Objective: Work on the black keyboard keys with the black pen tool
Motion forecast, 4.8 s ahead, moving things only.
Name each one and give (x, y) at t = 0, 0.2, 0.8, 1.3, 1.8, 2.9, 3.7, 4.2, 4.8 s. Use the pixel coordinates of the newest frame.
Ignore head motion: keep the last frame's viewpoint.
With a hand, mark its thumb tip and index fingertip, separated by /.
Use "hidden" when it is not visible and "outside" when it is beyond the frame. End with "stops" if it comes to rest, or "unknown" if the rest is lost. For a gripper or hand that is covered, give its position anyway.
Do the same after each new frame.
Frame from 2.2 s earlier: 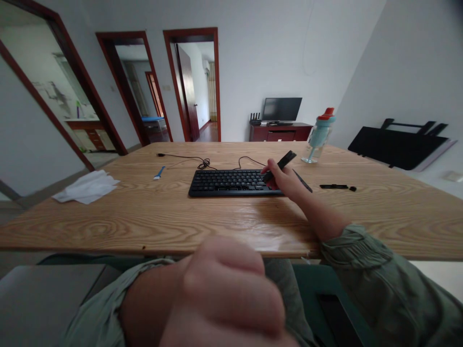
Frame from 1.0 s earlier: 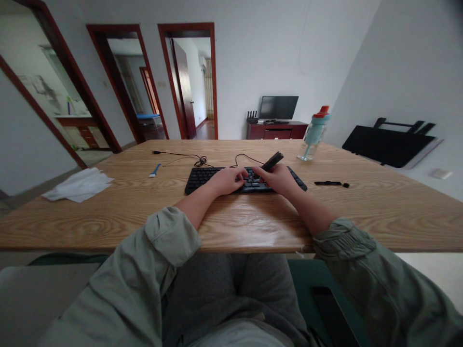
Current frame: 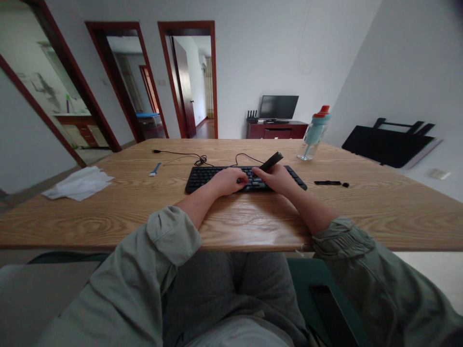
black pen tool: (269, 164) (269, 165) (267, 172) (269, 172) (270, 170) (262, 163) (269, 170) (270, 166) (259, 163)
right hand: (253, 171)/(258, 178) (253, 173)/(259, 178) (253, 180)/(255, 182) (255, 181)/(258, 182) (255, 178)/(260, 181) (250, 170)/(256, 178) (256, 180)/(257, 179) (259, 180)/(256, 176) (251, 181)/(249, 177)

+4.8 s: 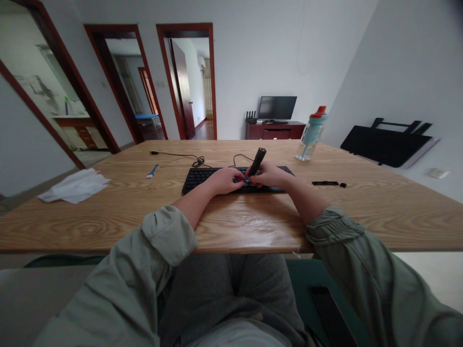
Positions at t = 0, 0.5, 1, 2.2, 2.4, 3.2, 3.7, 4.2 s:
black pen tool: (255, 164) (252, 164) (248, 163) (249, 165) (249, 165) (249, 162) (268, 154) (276, 152)
black keycap: hidden hidden hidden hidden hidden (234, 182) (242, 173) (245, 168)
right hand: (248, 182)/(246, 178) (242, 181)/(244, 180) (241, 183)/(240, 181) (241, 185)/(241, 182) (241, 185)/(242, 183) (240, 181)/(243, 178) (242, 165)/(247, 166) (251, 151)/(251, 161)

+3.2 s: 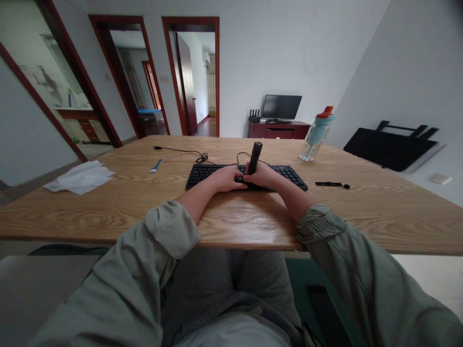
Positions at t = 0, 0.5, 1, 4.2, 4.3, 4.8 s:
black pen tool: (254, 160) (273, 152) (282, 151) (393, 168) (393, 159) (274, 161)
black keycap: (239, 179) (247, 170) (251, 166) (347, 188) stops
right hand: (244, 179)/(247, 176) (247, 163)/(252, 164) (257, 149)/(256, 159) (355, 171)/(349, 174) (349, 162)/(340, 165) (252, 171)/(259, 175)

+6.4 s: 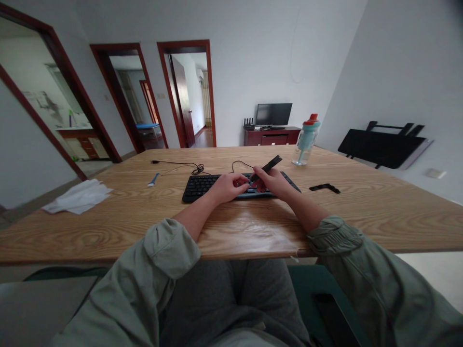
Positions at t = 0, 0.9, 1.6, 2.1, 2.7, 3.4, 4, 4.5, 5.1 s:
right hand: (252, 166)/(252, 180) (252, 171)/(261, 184) (251, 171)/(260, 185) (251, 170)/(259, 184) (251, 170)/(260, 183) (251, 170)/(259, 183) (253, 167)/(260, 181) (251, 173)/(258, 185) (254, 181)/(259, 187)

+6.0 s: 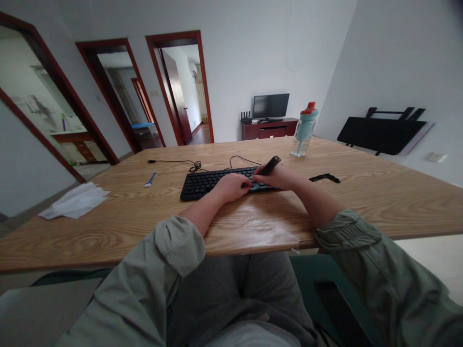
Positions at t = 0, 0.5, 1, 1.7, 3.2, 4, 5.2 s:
black pen tool: (268, 168) (264, 171) (268, 169) (255, 163) (252, 165) (250, 165) (262, 154)
left hand: (250, 187)/(251, 189) (248, 188)/(248, 189) (244, 185)/(245, 185) (243, 186)/(246, 186) (244, 187)/(245, 189) (239, 185)/(242, 186) (245, 186)/(244, 183)
right hand: (253, 179)/(255, 181) (251, 183)/(254, 183) (255, 183)/(256, 182) (248, 181)/(248, 181) (240, 182)/(245, 179) (241, 181)/(245, 180) (247, 169)/(247, 170)

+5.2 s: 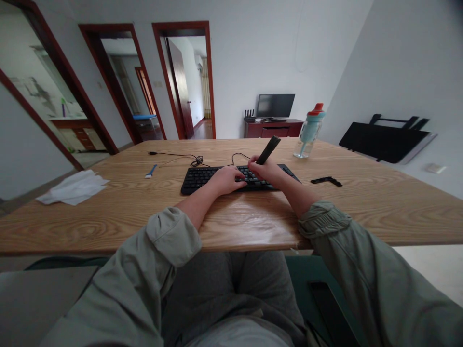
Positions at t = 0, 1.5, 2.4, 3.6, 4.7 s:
black pen tool: (266, 152) (265, 158) (367, 177) (358, 181) (324, 148)
black keycap: (250, 174) (243, 162) (357, 180) (335, 187) (311, 181)
left hand: (246, 184)/(246, 180) (245, 167)/(243, 161) (187, 162)/(186, 160) (191, 164)/(191, 165) (201, 168)/(200, 170)
right hand: (250, 167)/(250, 168) (244, 157)/(243, 159) (355, 179)/(357, 173) (340, 183)/(342, 182) (288, 148)/(282, 148)

